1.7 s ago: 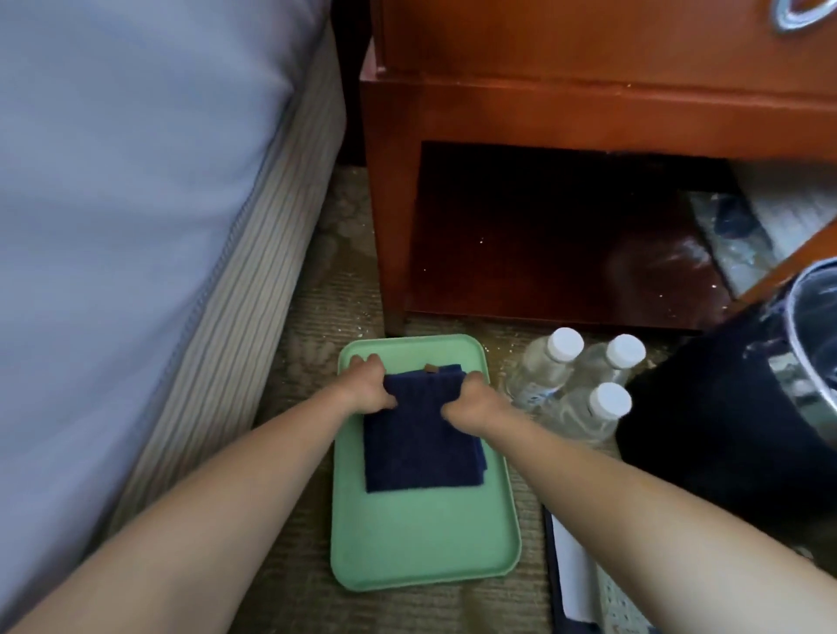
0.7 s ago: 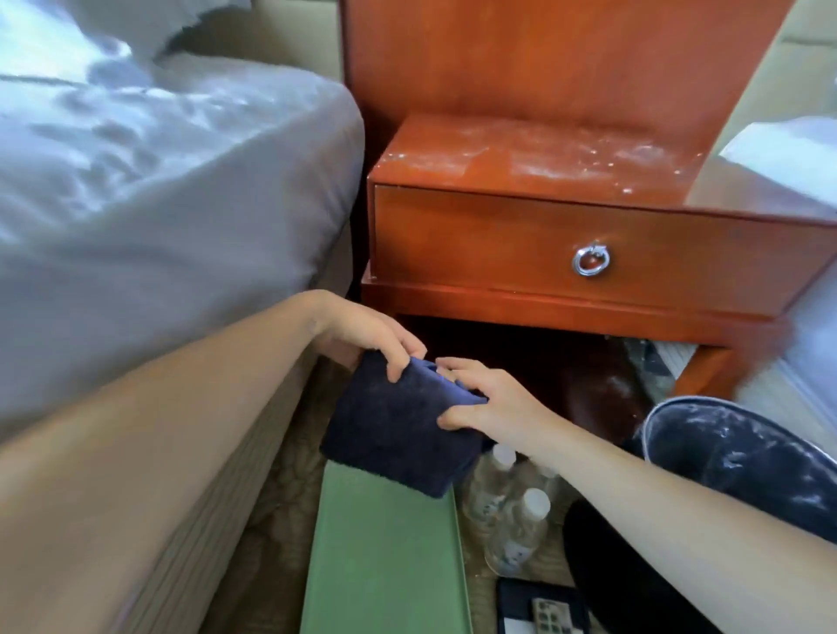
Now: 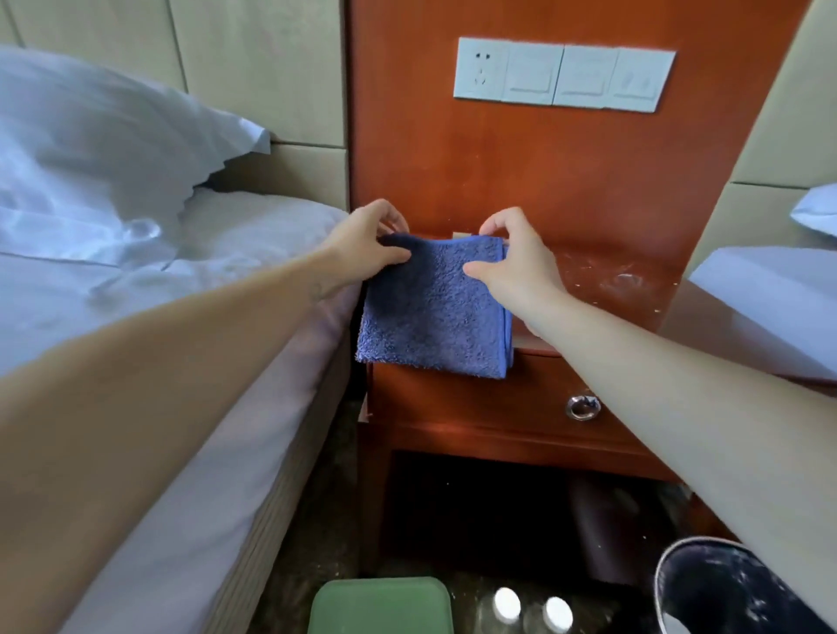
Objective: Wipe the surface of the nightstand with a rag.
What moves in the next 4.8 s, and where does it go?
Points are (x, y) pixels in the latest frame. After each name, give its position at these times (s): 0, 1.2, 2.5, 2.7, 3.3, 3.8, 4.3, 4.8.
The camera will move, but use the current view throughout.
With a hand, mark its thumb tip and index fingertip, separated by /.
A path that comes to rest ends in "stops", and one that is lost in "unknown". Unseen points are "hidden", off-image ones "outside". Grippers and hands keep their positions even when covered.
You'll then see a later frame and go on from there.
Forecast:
blue folded rag: (435, 307) (421, 310) (422, 272) (424, 265) (432, 253) (438, 251) (450, 270) (481, 315)
left hand: (406, 252)/(405, 231) (404, 291)/(406, 269) (413, 267)/(411, 243) (414, 259)/(411, 236) (422, 241)/(418, 226) (431, 235)/(439, 226) (442, 255)/(447, 242) (472, 297)/(473, 276)
right hand: (468, 260)/(482, 232) (423, 292)/(448, 267) (425, 259)/(442, 237) (427, 252)/(441, 233) (433, 240)/(445, 226) (438, 238)/(447, 226) (451, 257)/(460, 243) (485, 300)/(490, 276)

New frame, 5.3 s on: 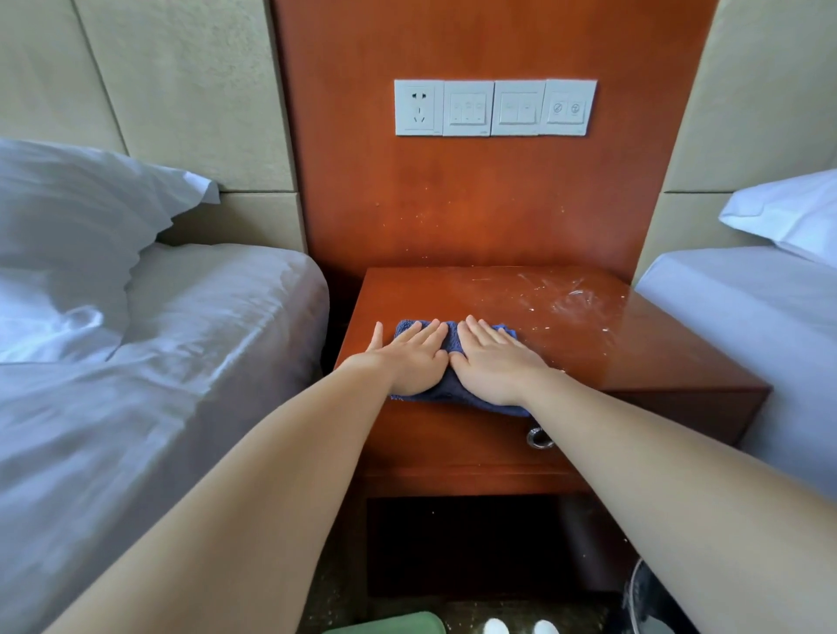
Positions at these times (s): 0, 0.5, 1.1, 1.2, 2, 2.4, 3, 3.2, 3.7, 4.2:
blue folded rag: (450, 363) (445, 316) (438, 282) (438, 279) (439, 290) (452, 321) (529, 399) (533, 399) (515, 336) (495, 287)
left hand: (440, 345)/(442, 320) (436, 302)/(438, 285) (429, 270)/(430, 260) (429, 268)/(430, 258) (429, 280)/(432, 268) (441, 307)/(441, 291) (523, 378)/(511, 345) (524, 374)/(516, 344) (509, 319)/(504, 300) (488, 275)/(486, 263)
right hand: (454, 348)/(461, 318) (447, 304)/(453, 285) (439, 271)/(444, 259) (439, 268)/(444, 257) (441, 278)/(449, 265) (454, 306)/(459, 287) (536, 376)/(533, 338) (538, 372)/(539, 339) (519, 317)/(524, 297) (497, 274)/(502, 261)

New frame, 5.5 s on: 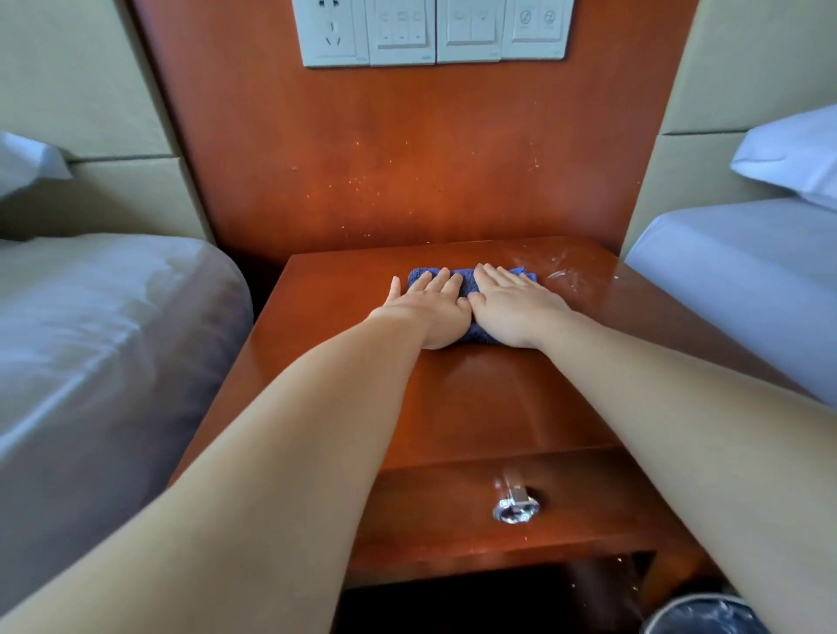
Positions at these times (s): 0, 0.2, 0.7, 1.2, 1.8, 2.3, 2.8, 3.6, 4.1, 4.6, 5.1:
blue folded rag: (471, 307) (488, 340) (615, 424) (564, 342) (519, 262) (517, 257) (534, 291) (672, 404) (625, 332) (566, 267) (553, 254)
left hand: (460, 292)/(454, 269) (479, 325)/(471, 295) (608, 399)/(582, 348) (557, 324)/(543, 293) (512, 246)/(506, 231) (509, 242)/(503, 229) (529, 275)/(520, 254) (666, 382)/(639, 333) (621, 314)/(605, 282) (560, 253)/(552, 235) (547, 238)/(538, 228)
right hand: (474, 287)/(479, 262) (493, 319)/(495, 287) (627, 393)/(613, 341) (572, 319)/(570, 286) (523, 244)/(526, 229) (522, 237)/(524, 226) (543, 272)/(542, 248) (701, 373)/(695, 323) (643, 309)/(646, 276) (577, 250)/(584, 231) (563, 235)/(566, 227)

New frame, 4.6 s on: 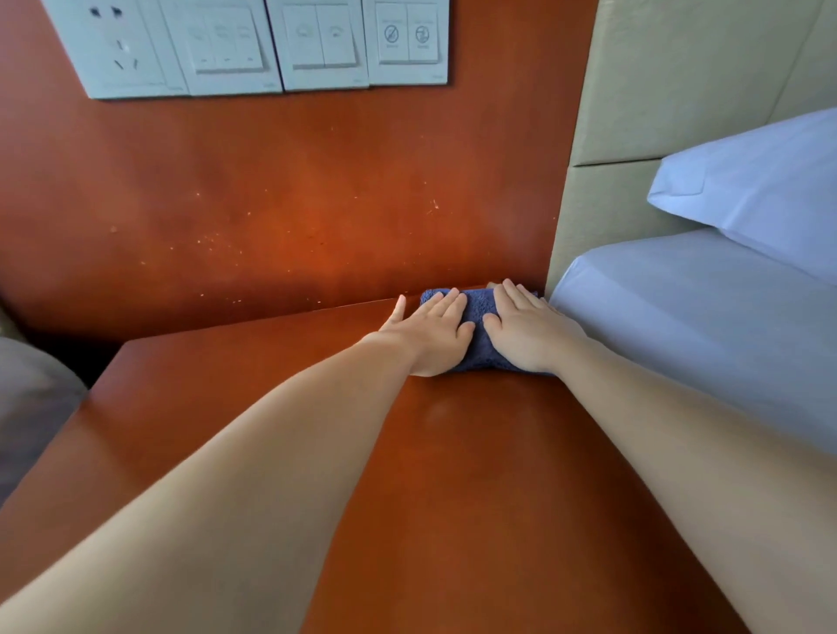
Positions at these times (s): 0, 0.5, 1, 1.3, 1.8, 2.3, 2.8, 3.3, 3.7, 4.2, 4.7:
blue folded rag: (480, 329) (468, 308) (472, 328) (492, 369) (591, 527) outside outside outside outside (100, 445) (149, 379)
left hand: (468, 318)/(462, 290) (457, 294)/(449, 275) (459, 318)/(451, 291) (479, 360)/(469, 324) (583, 533)/(554, 446) outside/(380, 631) outside outside outside (34, 420)/(140, 405) (111, 368)/(172, 355)
right hand: (490, 311)/(499, 282) (476, 287)/(481, 271) (484, 310)/(483, 281) (508, 348)/(506, 309) (622, 500)/(606, 420) outside/(469, 576) outside outside outside/(39, 505) (64, 421)/(106, 363) (118, 355)/(144, 318)

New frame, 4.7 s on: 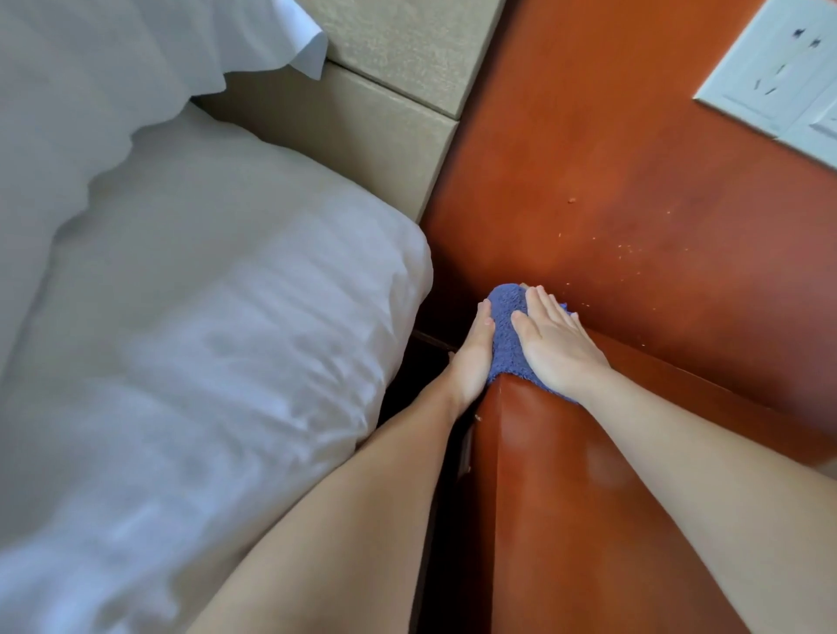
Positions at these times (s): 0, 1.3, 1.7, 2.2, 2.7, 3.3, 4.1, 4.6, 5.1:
blue folded rag: (507, 336) outside outside outside outside outside outside outside outside
left hand: (488, 310)/(520, 322) outside/(506, 621) outside outside outside outside outside outside outside
right hand: (519, 311)/(530, 283) outside/(574, 583) outside outside outside outside outside outside outside

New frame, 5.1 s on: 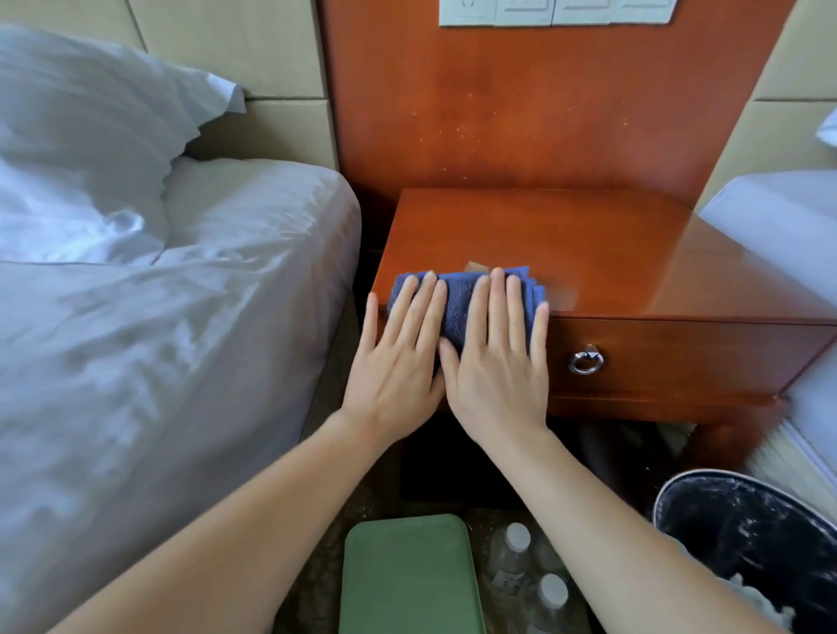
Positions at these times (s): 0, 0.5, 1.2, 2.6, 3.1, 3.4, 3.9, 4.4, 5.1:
blue folded rag: (456, 318) (444, 278) (514, 212) (698, 244) (770, 298) (832, 350) (752, 410) (663, 417) (742, 331)
left hand: (441, 346)/(430, 289) (429, 260)/(434, 233) (506, 200)/(502, 184) (698, 220)/(697, 206) (781, 263)/(771, 257) outside/(801, 314) (732, 427)/(793, 386) (628, 436)/(666, 390) (767, 354)/(742, 277)
right hand: (449, 335)/(490, 286) (453, 257)/(470, 231) (521, 197)/(529, 182) unknown

